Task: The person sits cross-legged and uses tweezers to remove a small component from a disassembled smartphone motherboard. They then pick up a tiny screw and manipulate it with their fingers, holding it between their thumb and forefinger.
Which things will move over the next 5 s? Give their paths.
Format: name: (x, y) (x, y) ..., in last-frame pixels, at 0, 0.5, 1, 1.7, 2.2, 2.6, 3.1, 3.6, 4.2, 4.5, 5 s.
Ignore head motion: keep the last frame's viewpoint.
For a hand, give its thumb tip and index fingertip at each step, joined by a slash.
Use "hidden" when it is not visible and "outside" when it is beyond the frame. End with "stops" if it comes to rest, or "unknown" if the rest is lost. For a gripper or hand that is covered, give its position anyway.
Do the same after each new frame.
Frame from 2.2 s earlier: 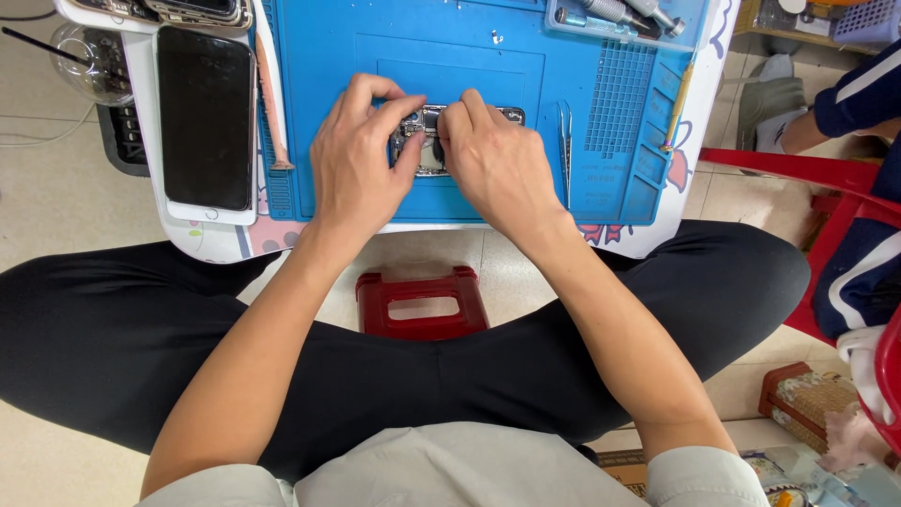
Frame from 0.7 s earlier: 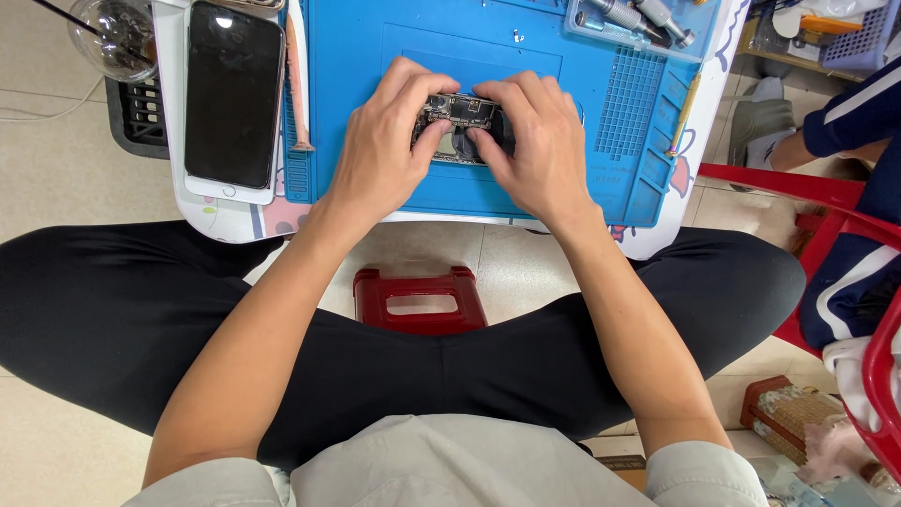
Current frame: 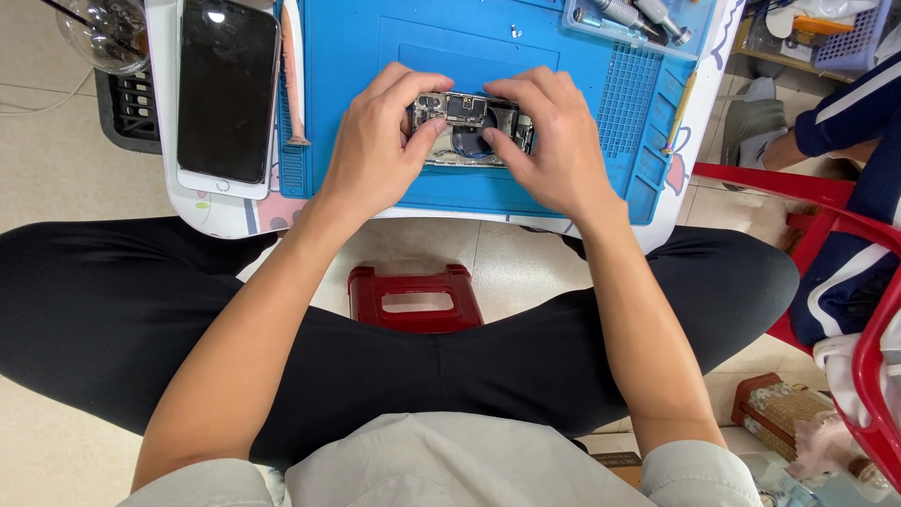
open smartphone chassis: (470, 130) (479, 130) (632, 63) (557, 98) (552, 84) (559, 66) (386, 132) stops
black charging coil with flex cable: (476, 138) (476, 130) (476, 130) (472, 118) (454, 114) (409, 126) (430, 122) (459, 115) (502, 97) (514, 137) (556, 135)
tiny dark metal part: hidden hidden hidden hidden hidden (482, 85) (482, 85) (482, 85) (516, 105) (533, 114) (562, 131)
left hand: (443, 122)/(451, 87) (445, 119)/(458, 82) (470, 157)/(460, 136) (442, 138)/(434, 132) (422, 126)/(419, 118) (413, 112)/(413, 117) (324, 76)/(341, 84) (423, 111)/(437, 114) (485, 114)/(495, 106) (501, 130)/(510, 120) (534, 143)/(543, 134)
right hand: (488, 128)/(486, 89) (486, 182)/(502, 80) (611, 107)/(669, 44) (542, 140)/(593, 69) (542, 127)/(600, 44) (550, 122)/(606, 49) (378, 172)/(412, 108) (445, 125)/(447, 111) (487, 87)/(496, 93) (535, 114)/(537, 122) (546, 138)/(537, 146)

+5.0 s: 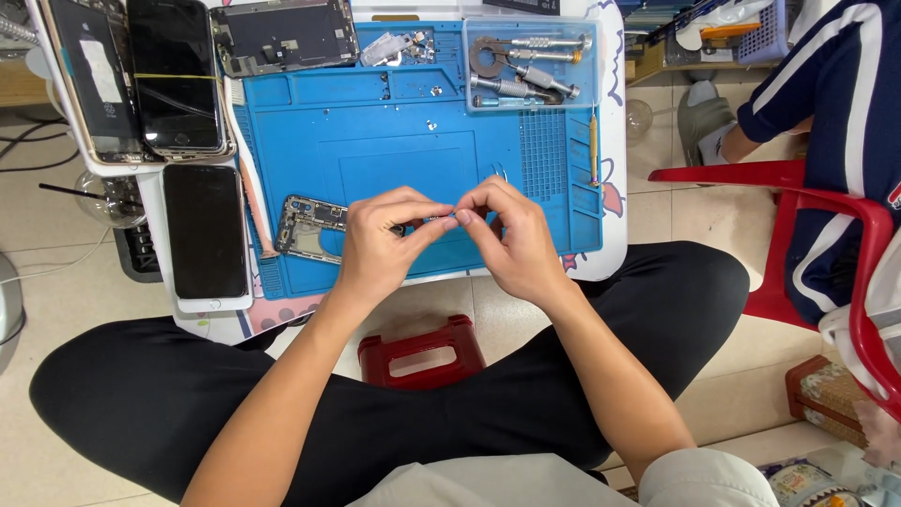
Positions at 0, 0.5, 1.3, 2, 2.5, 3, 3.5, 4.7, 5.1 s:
black charging coil with flex cable: (453, 214) (447, 207) (445, 222) (437, 227) (435, 227) (429, 223) (438, 207) (443, 242) (443, 255)
tiny dark metal part: (459, 210) (458, 224) (453, 225) (451, 223) (450, 221) (443, 219) (446, 216) (439, 220) (443, 224)
left hand: (452, 217)/(456, 209) (447, 218)/(452, 213) (454, 227)/(458, 223) (444, 221)/(453, 223) (448, 221)/(452, 221) (439, 214)/(446, 221) (442, 216)/(444, 208) (443, 221)/(447, 212) (442, 237)/(444, 232)
right hand: (462, 210)/(457, 218) (457, 230)/(452, 227) (458, 226)/(454, 230) (460, 222)/(453, 229) (456, 221)/(453, 227) (449, 218)/(449, 218) (456, 211)/(451, 214) (448, 229)/(443, 233) (446, 243)/(443, 249)

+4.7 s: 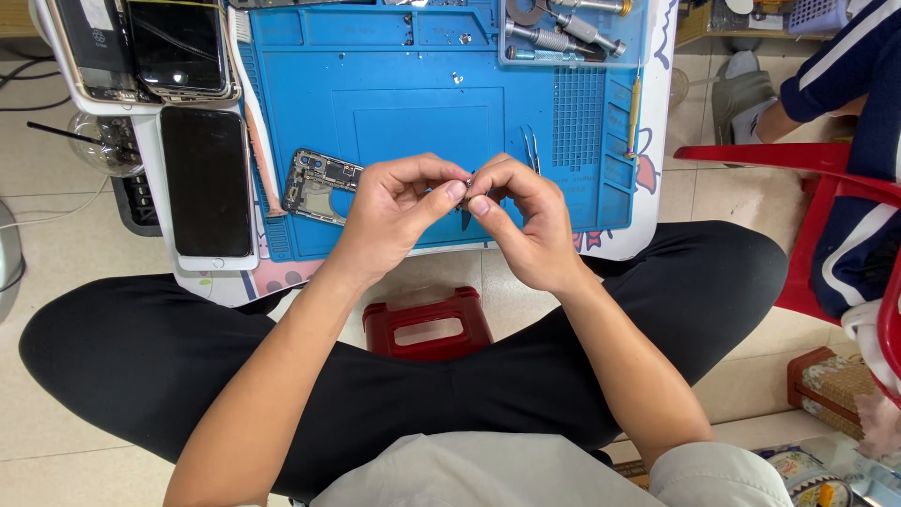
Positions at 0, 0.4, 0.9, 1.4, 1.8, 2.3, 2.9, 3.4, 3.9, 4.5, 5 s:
black charging coil with flex cable: (466, 210) (465, 224) (474, 215) (472, 213) (473, 216) (478, 200) (478, 205) (480, 190) (473, 200) (467, 194) (471, 224)
tiny dark metal part: (467, 184) (472, 189) (477, 195) (477, 189) (479, 191) (481, 191) (479, 196) (477, 197) (473, 200) (472, 206) (474, 209)
left hand: (468, 186)/(472, 176) (465, 204)/(468, 199) (473, 196)/(473, 193) (475, 194)/(475, 191) (477, 195)/(478, 192) (477, 195)/(475, 194) (476, 200)/(476, 199) (473, 201)/(472, 200) (469, 199)/(465, 203) (470, 202)/(466, 211) (474, 207)/(471, 211)
right hand: (472, 195)/(466, 200) (469, 211)/(465, 217) (485, 195)/(481, 197) (486, 188)/(483, 190) (487, 190)/(486, 191) (486, 191)/(485, 192) (485, 195)/(484, 196) (484, 193)/(481, 195) (474, 198)/(480, 197) (480, 201)/(477, 209) (480, 203)/(481, 213)

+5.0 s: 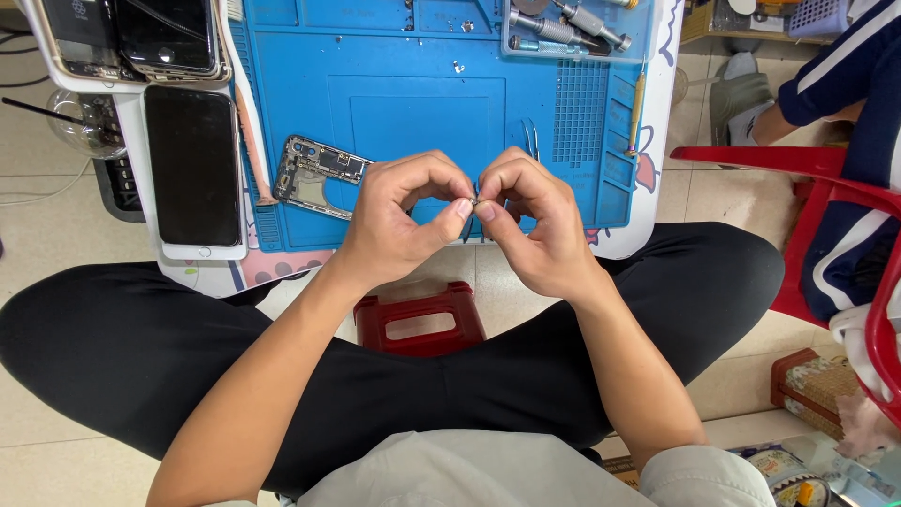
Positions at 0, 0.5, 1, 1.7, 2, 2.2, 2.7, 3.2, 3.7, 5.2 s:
black charging coil with flex cable: (470, 218) (476, 218) (453, 234) (447, 233) (445, 236) (439, 240) (439, 238) (445, 238) (462, 222) (462, 216)
left hand: (475, 202)/(471, 205) (476, 206)/(476, 207) (469, 202)/(474, 208) (469, 204)/(473, 210) (464, 208)/(468, 217) (462, 211)/(466, 223) (460, 206)/(466, 215) (461, 206)/(470, 218) (466, 203)/(472, 213) (469, 196)/(472, 208)
right hand: (480, 198)/(481, 208) (483, 202)/(483, 212) (481, 201)/(476, 209) (478, 202)/(470, 207) (475, 212)/(467, 219) (475, 210)/(465, 217) (474, 206)/(466, 213) (473, 203)/(467, 212) (480, 199)/(474, 206) (481, 198)/(478, 203)

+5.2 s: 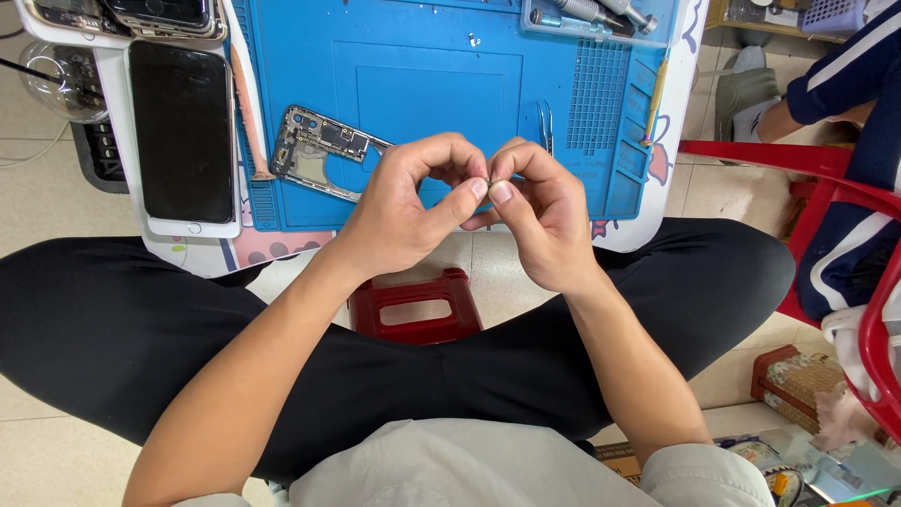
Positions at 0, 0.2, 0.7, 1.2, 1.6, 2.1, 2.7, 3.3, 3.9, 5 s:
black charging coil with flex cable: (476, 201) (450, 192) (450, 191) (452, 193) (455, 192) (457, 190) (457, 186) (452, 186) (455, 188) (455, 193)
left hand: (486, 180)/(488, 193) (485, 185)/(486, 192) (487, 189)/(487, 198) (490, 197)/(491, 203) (493, 197)/(493, 206) (493, 195)/(492, 204) (492, 189)/(490, 199) (487, 183)/(486, 190) (491, 191)/(492, 199) (492, 192)/(495, 199)

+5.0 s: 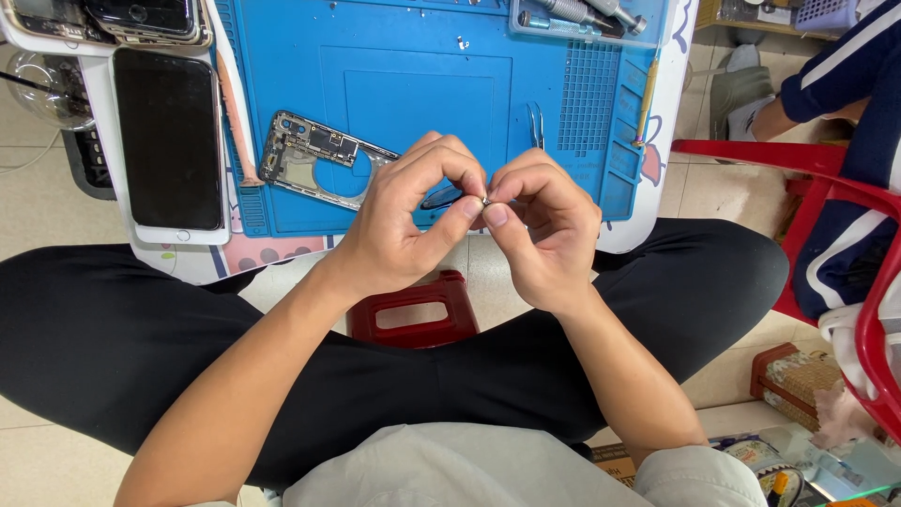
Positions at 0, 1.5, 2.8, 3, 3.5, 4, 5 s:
black charging coil with flex cable: (443, 197) (456, 228) (459, 225) (461, 224) (462, 222) (469, 218) (468, 217)
left hand: (481, 196)/(484, 203) (473, 213)/(492, 187) (484, 215)/(493, 194) (485, 214)/(493, 193) (484, 210)/(493, 189) (484, 211)/(495, 192) (485, 205)/(497, 184)

